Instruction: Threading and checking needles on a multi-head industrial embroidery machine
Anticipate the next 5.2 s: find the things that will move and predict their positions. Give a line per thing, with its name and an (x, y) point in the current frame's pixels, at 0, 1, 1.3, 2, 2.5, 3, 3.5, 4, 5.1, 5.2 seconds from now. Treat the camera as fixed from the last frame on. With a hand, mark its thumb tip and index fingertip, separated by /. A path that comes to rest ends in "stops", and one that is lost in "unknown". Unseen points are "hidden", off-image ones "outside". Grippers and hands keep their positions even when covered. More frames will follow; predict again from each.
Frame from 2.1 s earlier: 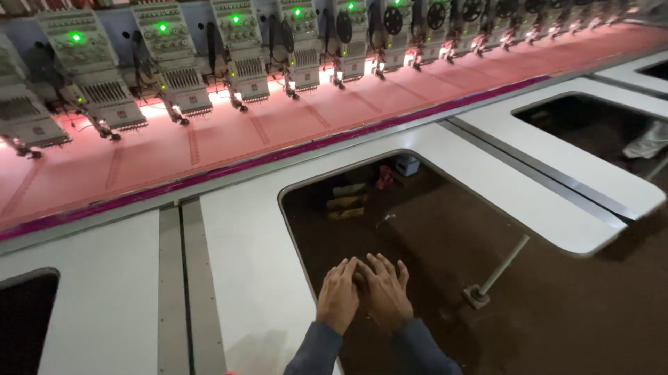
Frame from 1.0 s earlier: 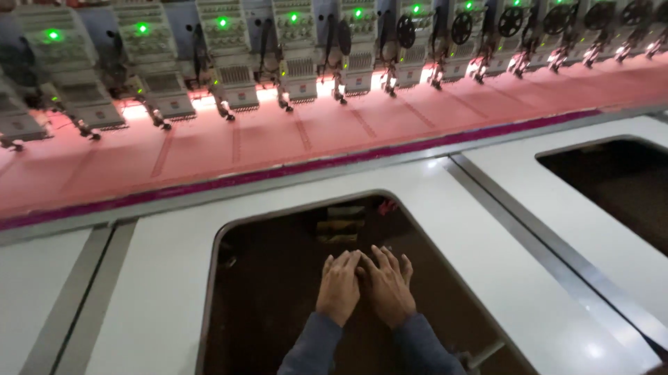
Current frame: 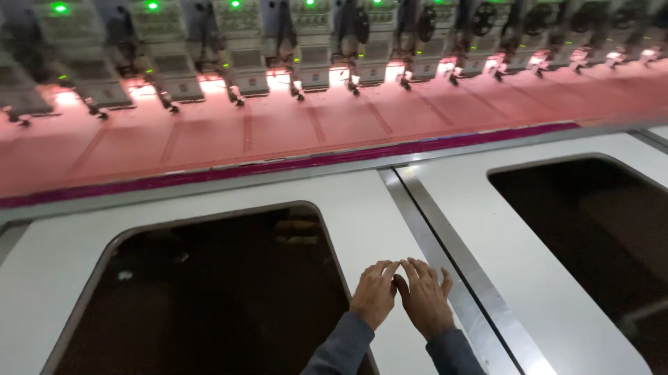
left hand: (390, 285)/(398, 264) (276, 214)/(277, 193) (245, 189)/(246, 176) (250, 126)/(251, 127) (251, 111)/(250, 108) (251, 114)/(250, 111) (252, 114)/(254, 111) (255, 121)/(256, 118) (261, 120)/(262, 120) (263, 118)/(263, 118)
right hand: (397, 280)/(400, 265) (280, 207)/(282, 195) (250, 186)/(253, 176) (266, 149)/(267, 142) (265, 139)/(266, 133) (265, 139)/(265, 133) (261, 118)/(257, 116) (253, 100)/(253, 102) (285, 127)/(284, 127) (285, 126)/(284, 126)

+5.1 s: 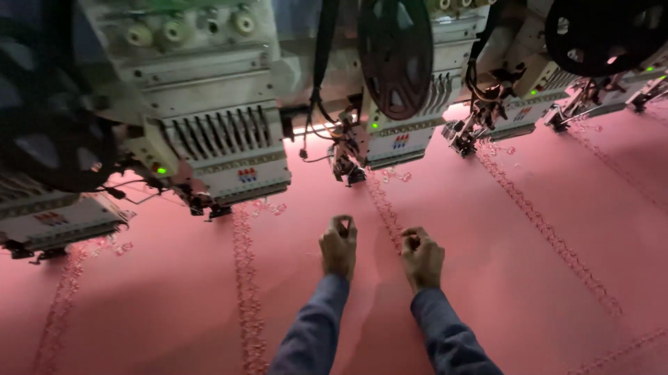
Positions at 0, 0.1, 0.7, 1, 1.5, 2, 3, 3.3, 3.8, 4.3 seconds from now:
left hand: (353, 220)/(352, 219) (352, 211)/(352, 209) (359, 178)/(356, 174) (359, 179)/(357, 174) (359, 183)/(359, 180) (416, 251)/(419, 245) (407, 315)/(411, 314) outside unknown
right hand: (409, 235)/(406, 234) (407, 231)/(403, 231) (402, 217)/(401, 213) (399, 218)/(399, 214) (399, 217)/(397, 213) (382, 192)/(375, 196) (406, 317)/(386, 354) outside unknown

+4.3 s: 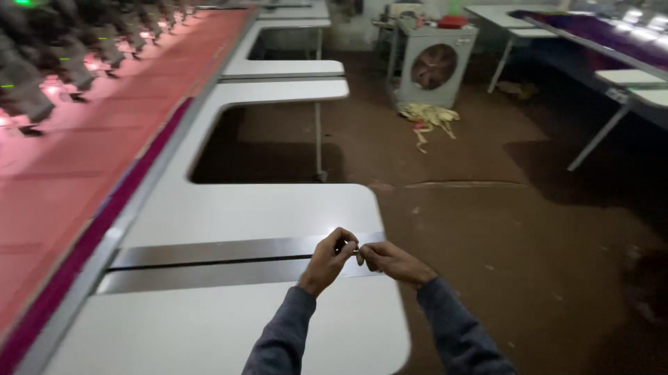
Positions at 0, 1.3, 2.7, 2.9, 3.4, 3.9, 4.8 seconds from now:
left hand: (354, 242)/(355, 241) (356, 182)/(354, 171) (189, 194)/(179, 186) (159, 207)/(147, 201) (106, 222)/(95, 217) outside outside
right hand: (357, 244)/(370, 263) (373, 172)/(368, 167) (179, 194)/(168, 195) (151, 204)/(139, 206) (113, 218)/(96, 218) outside outside

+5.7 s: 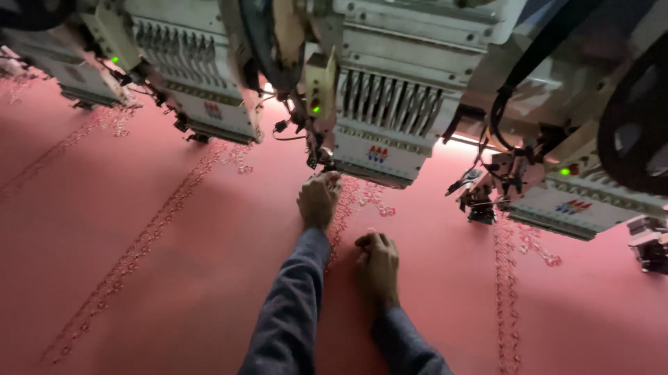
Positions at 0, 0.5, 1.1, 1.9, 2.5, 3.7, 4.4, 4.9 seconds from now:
thin pink thread: hidden (348, 211) (362, 243) (359, 237) hidden (398, 242) (415, 244) (458, 265)
left hand: (340, 186)/(340, 180) (346, 229)/(348, 223) (352, 246)/(351, 244) (355, 244)/(354, 239) (394, 260)/(394, 255) (458, 223)/(461, 222) (445, 256)/(456, 246) (455, 288)/(458, 295)
right hand: (366, 258)/(359, 247) (369, 235)/(362, 223) (355, 168)/(352, 164) (354, 164)/(352, 158) (470, 282)/(461, 278) (477, 282)/(466, 274) (490, 281)/(479, 268) (463, 235)/(453, 229)

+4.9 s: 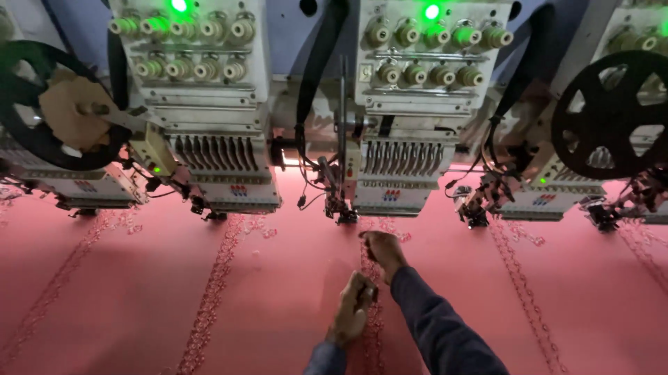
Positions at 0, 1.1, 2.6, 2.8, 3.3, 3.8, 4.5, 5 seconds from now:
left hand: (366, 286)/(368, 291) (373, 273)/(371, 260) (419, 254)/(429, 264) (433, 254)/(440, 259) (447, 243)/(446, 245) (454, 222)/(451, 215) (454, 232)/(453, 227) (511, 333)/(517, 339)
right hand: (365, 238)/(356, 236) (373, 249)/(347, 268) (494, 295)/(485, 306) (507, 299)/(498, 304) (505, 303)/(499, 310) (507, 287)/(505, 298) (504, 286)/(502, 289) (497, 260)/(483, 257)

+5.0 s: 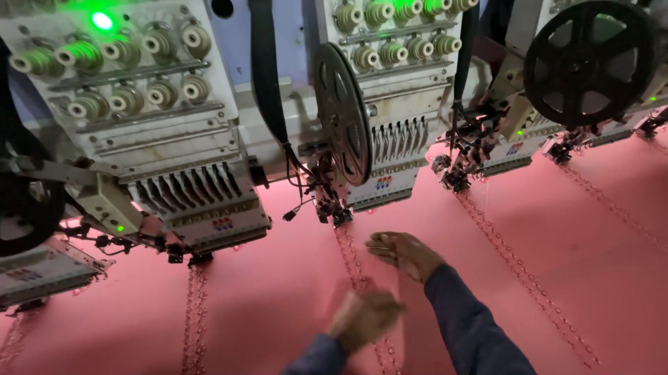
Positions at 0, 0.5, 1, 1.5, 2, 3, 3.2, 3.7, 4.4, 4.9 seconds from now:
left hand: (395, 310)/(402, 313) (391, 312)/(401, 304) (387, 288)/(392, 289) (417, 330)/(421, 327) outside unknown
right hand: (385, 238)/(373, 238) (372, 211)/(371, 211) (391, 269)/(361, 285) (448, 312)/(457, 342) outside unknown

